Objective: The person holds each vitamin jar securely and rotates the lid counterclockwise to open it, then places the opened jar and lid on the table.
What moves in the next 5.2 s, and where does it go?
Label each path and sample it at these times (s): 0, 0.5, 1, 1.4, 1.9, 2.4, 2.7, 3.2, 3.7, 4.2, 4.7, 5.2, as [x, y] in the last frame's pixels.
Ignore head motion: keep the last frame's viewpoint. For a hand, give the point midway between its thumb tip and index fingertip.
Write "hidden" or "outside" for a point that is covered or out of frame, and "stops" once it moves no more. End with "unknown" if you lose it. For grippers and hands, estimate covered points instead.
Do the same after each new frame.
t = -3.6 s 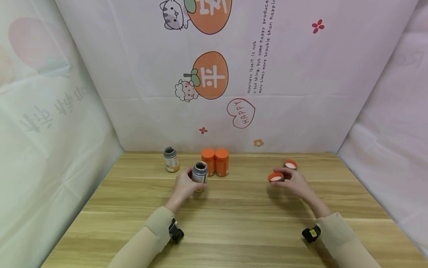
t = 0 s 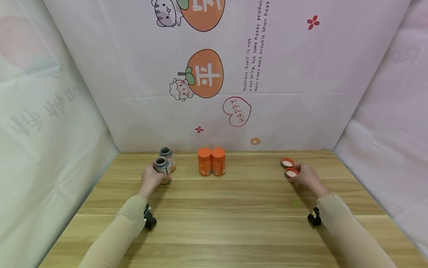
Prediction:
left hand: [169, 171] [168, 171] [169, 170] [169, 171] [165, 176] [163, 181] [164, 182] [169, 183] [175, 183] [183, 180] [190, 177] [196, 174]
right hand: [295, 175] [296, 174] [296, 174] [297, 174] [299, 177] [300, 180] [300, 180] [293, 183] [285, 184] [275, 183] [271, 180] [268, 177]

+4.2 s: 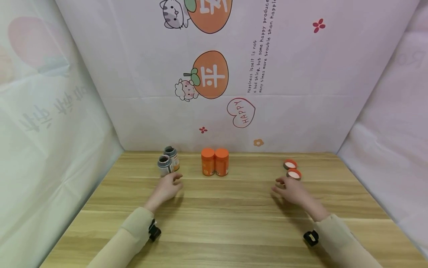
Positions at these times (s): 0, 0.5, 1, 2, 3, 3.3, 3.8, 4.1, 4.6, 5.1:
left hand: [186, 179] [194, 177] [200, 174] [204, 168] [211, 165] [212, 165] [214, 164] [213, 165] [211, 168] [212, 171]
right hand: [278, 184] [274, 181] [271, 179] [264, 175] [259, 174] [256, 174] [253, 174] stops

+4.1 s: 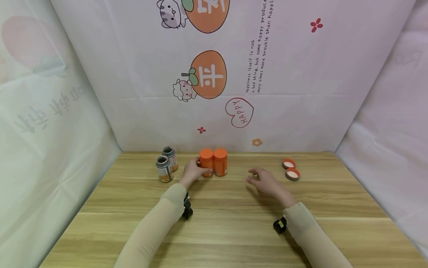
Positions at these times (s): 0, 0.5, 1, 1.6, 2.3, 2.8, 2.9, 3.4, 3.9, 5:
orange vitamin jar with lid: [207, 162] [205, 164] [206, 168] [211, 171] [217, 174] [220, 177] [221, 177] [223, 181] [226, 184] [230, 189]
left hand: [212, 165] [210, 168] [210, 171] [215, 175] [220, 179] [223, 182] [224, 183] [226, 186] [228, 189] [236, 192]
right hand: [252, 174] [251, 175] [250, 176] [249, 177] [242, 178] [238, 176] [238, 176] [237, 173] [234, 173] [237, 180]

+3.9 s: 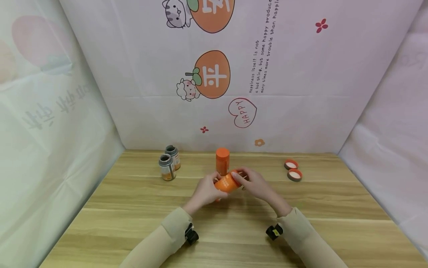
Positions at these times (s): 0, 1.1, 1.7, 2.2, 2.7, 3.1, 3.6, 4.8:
orange vitamin jar with lid: [227, 183] [232, 189] [233, 192] [232, 192] [232, 193] [234, 192] stops
left hand: [230, 189] [237, 192] [240, 195] [238, 195] [238, 196] [239, 195] stops
right hand: [236, 173] [239, 180] [241, 181] [240, 182] [241, 185] [243, 186] [248, 190] [247, 179]

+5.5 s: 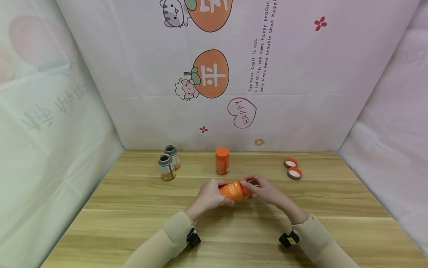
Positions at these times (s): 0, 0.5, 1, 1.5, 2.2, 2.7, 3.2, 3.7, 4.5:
right hand: [246, 183] [247, 183] [247, 185] [248, 188] [251, 191] [248, 182] [249, 184] [249, 184] [250, 189]

